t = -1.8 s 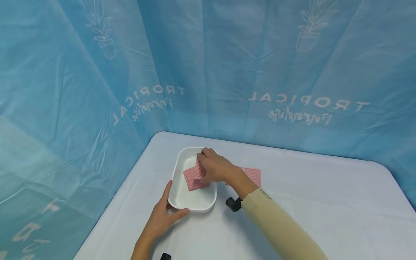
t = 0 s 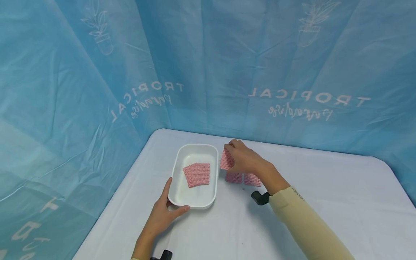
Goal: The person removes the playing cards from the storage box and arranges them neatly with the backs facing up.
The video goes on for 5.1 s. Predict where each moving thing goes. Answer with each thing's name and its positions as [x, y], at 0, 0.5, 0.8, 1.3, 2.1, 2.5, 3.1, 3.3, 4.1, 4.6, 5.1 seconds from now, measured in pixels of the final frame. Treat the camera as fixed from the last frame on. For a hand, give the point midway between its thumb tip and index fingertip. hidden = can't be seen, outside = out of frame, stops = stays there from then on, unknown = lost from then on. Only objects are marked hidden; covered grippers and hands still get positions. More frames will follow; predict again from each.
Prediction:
red-backed playing card: [227, 160] [233, 163] [237, 163] [244, 167] [253, 170] [256, 173] [266, 174] [268, 176] [270, 177] stops
right hand: [226, 159] [232, 163] [237, 164] [244, 167] [252, 171] [254, 173] [264, 174] [265, 177] [267, 177] [257, 173] [250, 167]

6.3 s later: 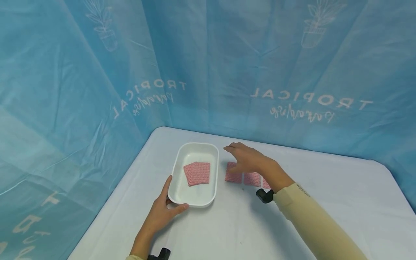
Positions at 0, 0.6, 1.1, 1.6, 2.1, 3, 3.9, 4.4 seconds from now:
right hand: [227, 159] [215, 160] [206, 163] [201, 166] [199, 171] [200, 176] [199, 175] [198, 174]

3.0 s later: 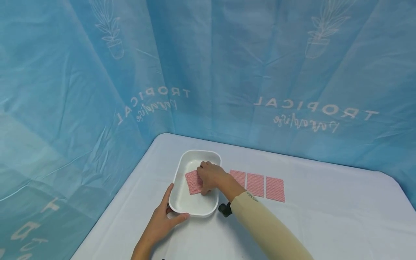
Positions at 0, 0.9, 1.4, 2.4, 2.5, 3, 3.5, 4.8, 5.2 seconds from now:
red-backed playing card: [202, 181] [201, 181] [201, 179] [202, 174] [204, 174] [210, 171] [217, 169] [236, 173] [241, 176]
right hand: [202, 184] [201, 182] [200, 181] [199, 176] [201, 175] [207, 174] [216, 171] [235, 174] [241, 177]

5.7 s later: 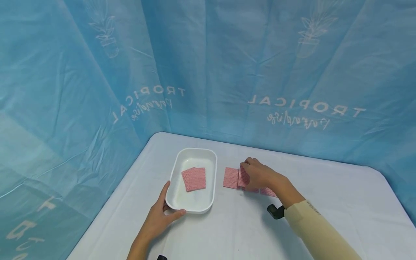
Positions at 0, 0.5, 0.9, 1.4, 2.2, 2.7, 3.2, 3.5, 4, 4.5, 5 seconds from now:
red-backed playing card: [245, 176] [252, 179] [258, 181] [266, 181] [277, 184] [283, 185] [287, 186] stops
right hand: [244, 177] [252, 179] [257, 181] [264, 182] [275, 186] [281, 187] [285, 188] [285, 188] [279, 181] [270, 176] [259, 172]

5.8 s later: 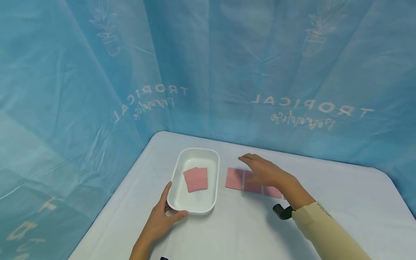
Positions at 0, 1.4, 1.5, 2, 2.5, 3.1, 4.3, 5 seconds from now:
right hand: [243, 170] [208, 172] [207, 172] [199, 174] [195, 176] [197, 180] stops

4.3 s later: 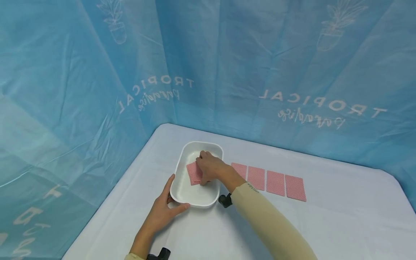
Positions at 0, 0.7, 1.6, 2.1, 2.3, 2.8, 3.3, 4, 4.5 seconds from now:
red-backed playing card: [200, 172] [202, 172] [206, 170] [203, 170] [204, 169] [210, 165] [211, 163] [223, 164] [233, 166]
right hand: [200, 173] [202, 174] [203, 173] [201, 172] [203, 171] [209, 167] [211, 164] [223, 165] [231, 167]

